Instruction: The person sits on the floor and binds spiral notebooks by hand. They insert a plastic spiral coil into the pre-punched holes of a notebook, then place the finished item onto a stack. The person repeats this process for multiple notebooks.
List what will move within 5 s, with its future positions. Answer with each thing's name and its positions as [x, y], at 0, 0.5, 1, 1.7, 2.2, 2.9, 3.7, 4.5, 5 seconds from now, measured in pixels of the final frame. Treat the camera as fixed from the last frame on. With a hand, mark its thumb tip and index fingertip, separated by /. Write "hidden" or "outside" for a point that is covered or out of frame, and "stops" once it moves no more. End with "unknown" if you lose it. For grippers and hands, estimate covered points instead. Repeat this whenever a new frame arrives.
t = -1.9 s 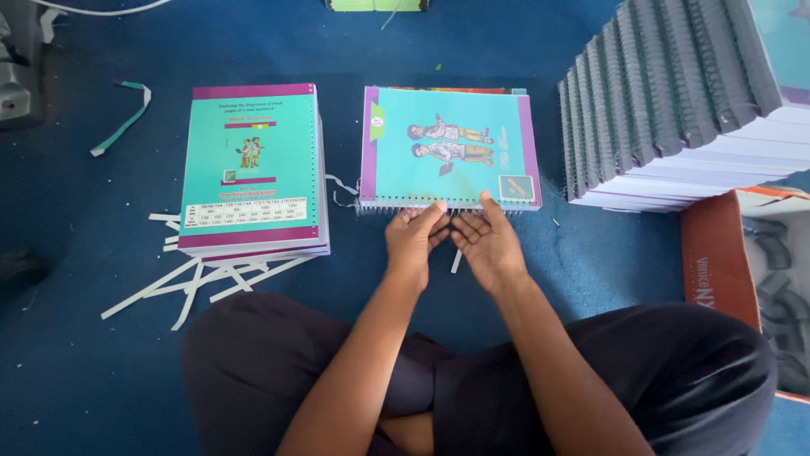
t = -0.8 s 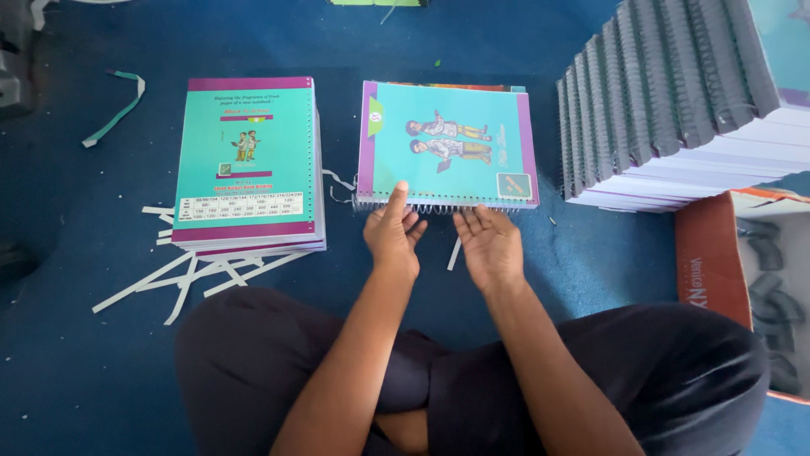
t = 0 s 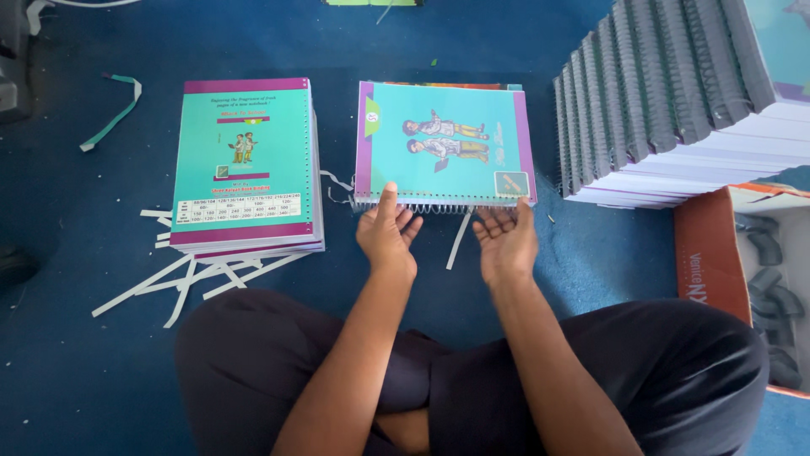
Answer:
left hand: [391, 187]/[395, 201] [385, 194]/[394, 190] [392, 191]/[394, 200] [415, 190]/[413, 200] [401, 197]/[400, 194] [389, 197]/[390, 191] [382, 200]/[388, 193] [414, 194]/[415, 195] [412, 190]/[412, 205]
right hand: [526, 198]/[506, 198] [530, 196]/[504, 201] [532, 193]/[508, 189] [494, 199]/[487, 194] [486, 190]/[479, 200] [478, 192]/[470, 203] [487, 191]/[478, 211] [506, 196]/[490, 205] [521, 210]/[520, 207]

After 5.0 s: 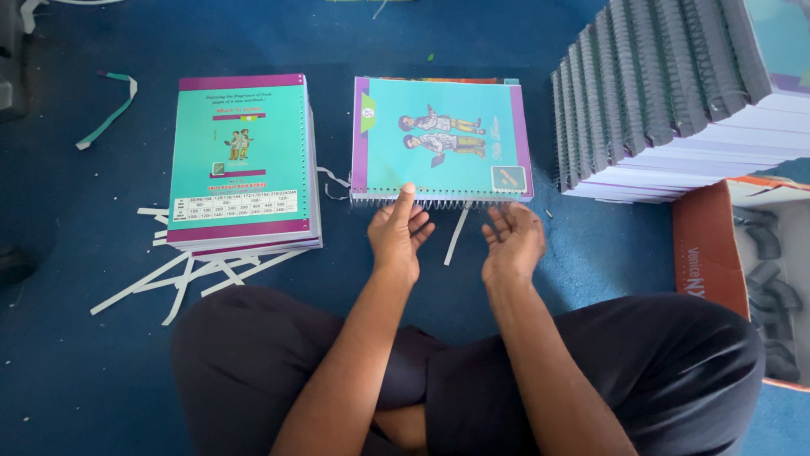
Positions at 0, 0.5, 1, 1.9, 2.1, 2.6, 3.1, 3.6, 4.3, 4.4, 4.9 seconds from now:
left hand: [408, 188]/[408, 203] [388, 188]/[399, 189] [380, 186]/[383, 196] [381, 181]/[381, 200] [380, 181]/[384, 196] [370, 185]/[378, 198] [363, 192]/[374, 189] [371, 184]/[382, 194] [382, 187]/[383, 193] [381, 188]/[384, 194] [413, 200]/[409, 192]
right hand: [517, 206]/[516, 204] [527, 194]/[517, 198] [530, 193]/[502, 198] [503, 195]/[493, 189] [501, 190]/[494, 191] [504, 194]/[492, 195] [503, 186]/[490, 201] [518, 189]/[497, 198] [530, 203]/[505, 201] [532, 199]/[506, 199] [538, 186]/[512, 200]

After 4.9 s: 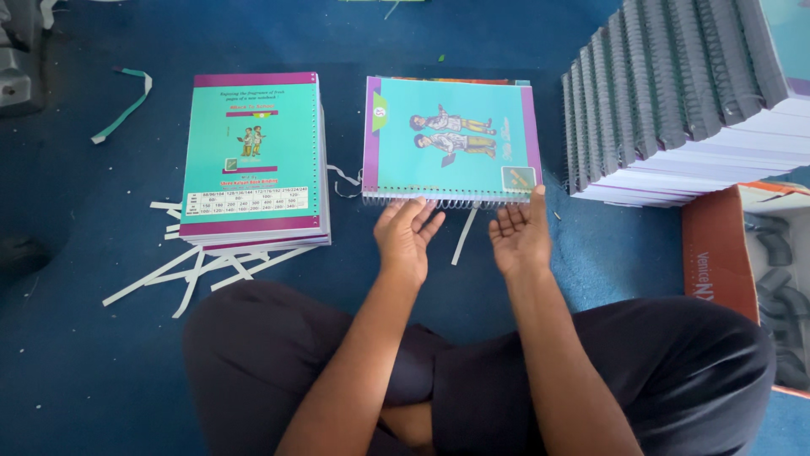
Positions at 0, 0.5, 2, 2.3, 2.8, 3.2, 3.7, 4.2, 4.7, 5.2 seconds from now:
teal and purple notebook: [452, 138] [450, 137] [448, 137] [448, 138] [449, 140] [446, 139] [448, 139] [448, 138] [463, 138] [474, 186]
clear plastic spiral coil: [452, 201] [450, 200] [448, 201] [448, 202] [450, 203] [446, 202] [448, 202] [447, 201] [472, 182] [484, 157]
left hand: [419, 199]/[415, 191] [427, 189]/[425, 191] [425, 187]/[431, 186] [430, 186]/[430, 194] [424, 186]/[426, 190] [408, 187]/[412, 194] [387, 195]/[395, 190] [364, 185]/[346, 179] [396, 186]/[382, 140] [394, 166]/[370, 143]
right hand: [544, 187]/[517, 200] [540, 193]/[516, 201] [501, 184]/[490, 195] [527, 188]/[500, 190] [536, 184]/[506, 200] [515, 201]/[501, 195] [513, 188]/[498, 199] [543, 197]/[552, 187] [548, 184]/[566, 161] [581, 179]/[601, 157]

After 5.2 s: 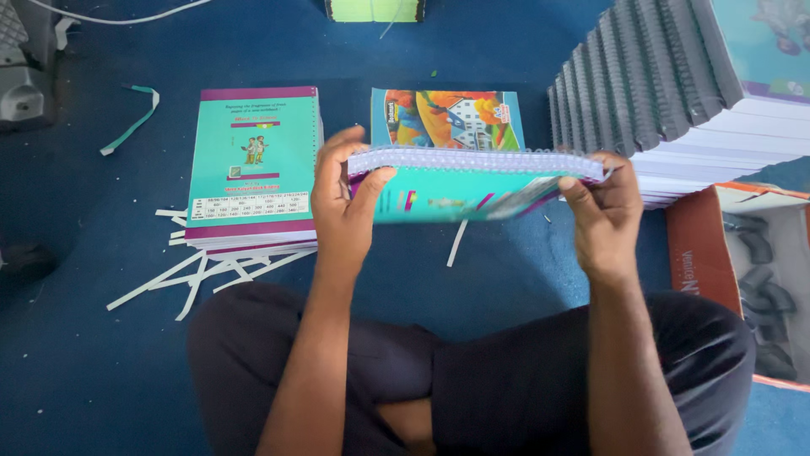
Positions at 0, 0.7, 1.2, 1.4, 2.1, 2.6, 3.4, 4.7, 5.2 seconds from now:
teal and purple notebook: [466, 187] [452, 207] [448, 202] [444, 193] [441, 199] stops
clear plastic spiral coil: [475, 160] [457, 171] [456, 166] [451, 157] [453, 161] [453, 165] stops
left hand: [391, 169]/[369, 147] [394, 194]/[378, 175] [381, 191]/[344, 151] [474, 188]/[477, 153] [535, 178]/[548, 157] [536, 179]/[545, 168] [536, 181]/[539, 175] stops
right hand: [565, 180]/[582, 160] [519, 202]/[535, 171] [521, 196]/[526, 176] [518, 195]/[522, 179] [556, 188]/[550, 180] [552, 184]/[544, 179] [550, 185]/[544, 181] [564, 181]/[552, 176] [557, 181]/[552, 180]

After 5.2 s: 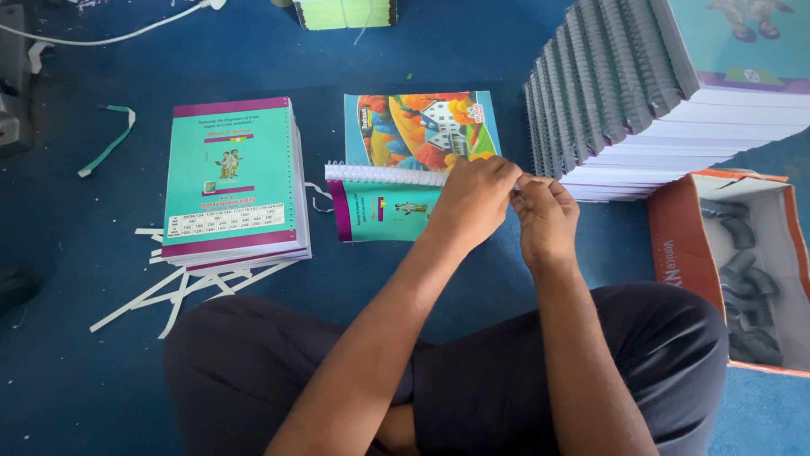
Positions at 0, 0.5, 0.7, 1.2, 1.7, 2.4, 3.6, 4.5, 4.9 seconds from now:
teal and purple notebook: [418, 205] [416, 207] [417, 205] [422, 204] [432, 203] [431, 202] [428, 213] [444, 156] [435, 196]
clear plastic spiral coil: [425, 176] [422, 175] [422, 171] [426, 168] [436, 166] [434, 169] [409, 173] [446, 110] [428, 170]
left hand: [508, 186]/[513, 178] [508, 182]/[513, 157] [477, 185]/[487, 155] [355, 184]/[339, 150] [364, 190]/[352, 171] [369, 198]/[355, 174] [419, 177]/[372, 199] [428, 142]/[442, 109] [449, 167]/[462, 164]
right hand: [529, 180]/[525, 180] [515, 199]/[518, 161] [497, 195]/[504, 170] [498, 192]/[506, 166] [501, 186]/[512, 174] [491, 190]/[526, 145] [455, 210]/[454, 179] [489, 167]/[538, 113] [493, 191]/[503, 171]

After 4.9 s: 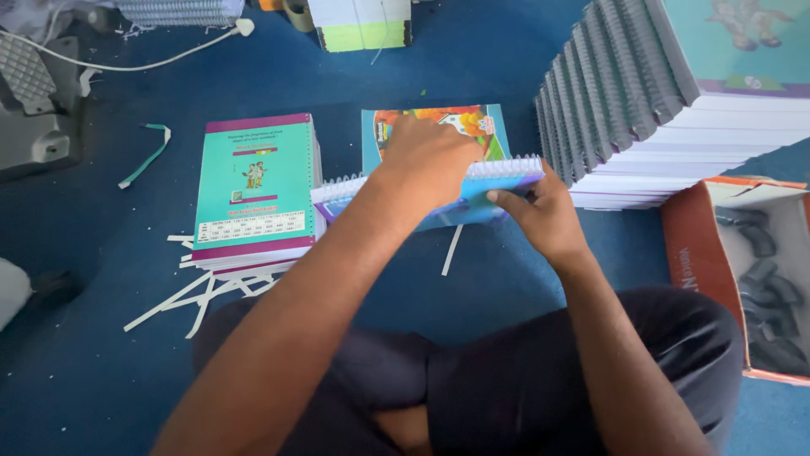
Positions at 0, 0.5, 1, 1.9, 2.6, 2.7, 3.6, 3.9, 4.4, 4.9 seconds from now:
left hand: [449, 173]/[461, 170] [426, 193]/[444, 169] [361, 196]/[352, 178] [365, 195]/[358, 177] [515, 199]/[529, 155] [516, 196]/[532, 158] [520, 181]/[518, 172] stops
right hand: [492, 197]/[502, 178] [489, 213]/[496, 194] [490, 201]/[494, 188] [496, 192]/[502, 185] [502, 201]/[502, 187] [503, 200]/[501, 186] [536, 183]/[526, 178] [534, 183]/[524, 179] [537, 185]/[527, 181] [535, 186]/[530, 188]

